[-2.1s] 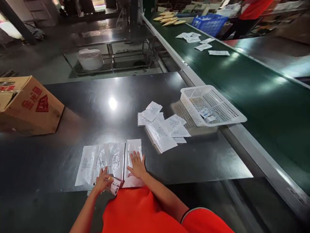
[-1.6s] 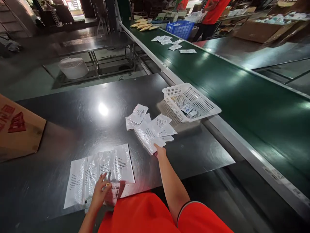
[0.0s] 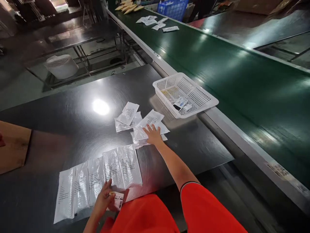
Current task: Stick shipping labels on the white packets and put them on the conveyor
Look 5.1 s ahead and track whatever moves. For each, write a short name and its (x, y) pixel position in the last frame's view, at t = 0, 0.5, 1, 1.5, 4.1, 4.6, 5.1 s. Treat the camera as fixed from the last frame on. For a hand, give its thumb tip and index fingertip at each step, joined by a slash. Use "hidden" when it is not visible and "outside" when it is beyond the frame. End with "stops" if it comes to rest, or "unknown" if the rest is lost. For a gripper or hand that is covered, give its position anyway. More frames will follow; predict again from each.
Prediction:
strip of shipping labels: (117, 200) (119, 200) (116, 201) hidden hidden hidden (173, 209)
white bubble packet: (149, 122) (154, 142) (152, 144) hidden (147, 166) stops
white bubble packet: (160, 129) (167, 143) (161, 150) (175, 146) (163, 157) stops
white bubble packet: (151, 140) (185, 157) (174, 172) (198, 160) (179, 152) stops
white bubble packet: (124, 124) (124, 124) (124, 124) (124, 124) (149, 139) (180, 151) (180, 151)
white bubble packet: (128, 113) (128, 113) (128, 113) (128, 113) (165, 119) (224, 145) (212, 146)
right hand: (147, 140)/(143, 128) (153, 144)/(166, 139) (155, 157)/(166, 149) (175, 155)/(183, 144) (171, 119)/(168, 122) (207, 146)/(206, 145) (208, 147)/(207, 138)

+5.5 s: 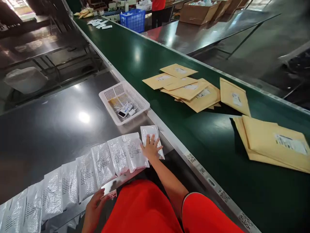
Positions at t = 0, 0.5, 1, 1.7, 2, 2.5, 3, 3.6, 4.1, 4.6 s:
strip of shipping labels: (109, 195) (115, 192) (110, 201) (124, 213) (152, 180) (164, 167) (157, 169) (149, 172) (144, 170) (143, 167)
left hand: (107, 194)/(107, 192) (111, 190)/(112, 189) (106, 204)/(109, 201) (117, 208)/(122, 210) (147, 176)/(150, 182) (166, 166)/(164, 166) unknown
right hand: (141, 143)/(148, 135) (141, 147)/(141, 137) (136, 153)/(135, 142) (147, 144)/(147, 135) (149, 143)/(149, 138) (163, 160)/(162, 161) (150, 133)/(150, 133) (150, 153)/(146, 149) (143, 164)/(143, 164) (133, 140)/(133, 142)

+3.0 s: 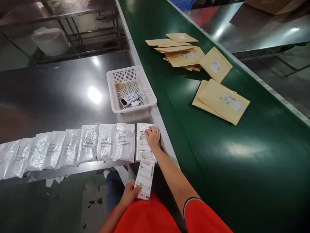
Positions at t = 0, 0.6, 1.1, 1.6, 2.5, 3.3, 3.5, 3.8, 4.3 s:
strip of shipping labels: (134, 169) (126, 168) (122, 165) (124, 160) (117, 182) (92, 182) (90, 175) (88, 173) (103, 165)
right hand: (146, 130)/(145, 130) (137, 150)/(134, 144) (122, 159)/(123, 158) (124, 131)/(124, 134) (116, 141)/(120, 130) (98, 152)/(102, 145) (91, 165)/(93, 160) (91, 167)/(91, 166) (107, 133)/(108, 135)

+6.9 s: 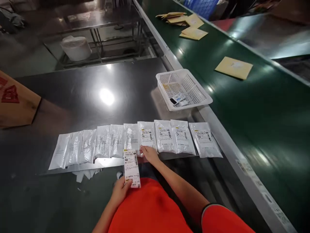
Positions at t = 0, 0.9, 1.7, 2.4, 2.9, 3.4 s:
strip of shipping labels: (131, 168) (131, 165) (110, 167) (101, 168) (109, 171) (90, 166)
left hand: (132, 179)/(135, 177) (128, 166)/(131, 168) (108, 179)/(113, 176) (100, 159)/(106, 162) (107, 178)/(111, 181) (86, 175)/(93, 174)
right hand: (139, 146)/(137, 148) (132, 133)/(133, 135) (124, 144)/(126, 139) (105, 159)/(104, 160) (118, 133)/(120, 129) (107, 144)/(105, 146)

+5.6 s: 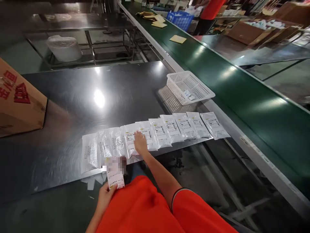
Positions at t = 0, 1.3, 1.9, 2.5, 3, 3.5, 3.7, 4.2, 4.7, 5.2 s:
strip of shipping labels: (115, 173) (122, 163) (112, 163) (117, 169) (106, 174) (99, 181) (95, 172) (96, 162) (99, 173) (93, 187)
left hand: (117, 183)/(117, 183) (118, 161)/(118, 154) (105, 158)/(113, 157) (116, 174)/(121, 180) (106, 186)/(110, 186) (98, 191)/(103, 190) (93, 177)/(96, 168) (88, 164)/(91, 157) (95, 175)/(103, 176) (92, 200)/(99, 202)
right hand: (135, 141)/(134, 134) (122, 156)/(121, 157) (112, 155)/(111, 157) (116, 133)/(116, 135) (112, 146)/(112, 137) (98, 162)/(100, 158) (95, 167)/(96, 166) (96, 156)/(96, 157) (97, 137)/(98, 140) (95, 153)/(94, 144)

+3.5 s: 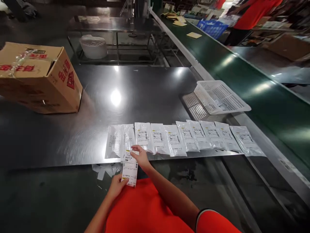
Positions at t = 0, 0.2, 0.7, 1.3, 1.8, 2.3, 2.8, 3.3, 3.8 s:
strip of shipping labels: (130, 168) (128, 159) (131, 150) (127, 161) (122, 173) (126, 169) (131, 165) (111, 161) (100, 175)
left hand: (129, 177)/(131, 179) (123, 164)/(124, 157) (119, 152)/(119, 146) (126, 162)/(130, 166) (122, 184)/(126, 188) unknown
right hand: (131, 151)/(131, 148) (129, 154)/(129, 154) (131, 144)/(130, 146) (126, 129)/(126, 132) (121, 143)/(120, 136) (125, 145)/(127, 137) (129, 154)/(128, 154) (114, 139)/(113, 141) (109, 138)/(112, 131)

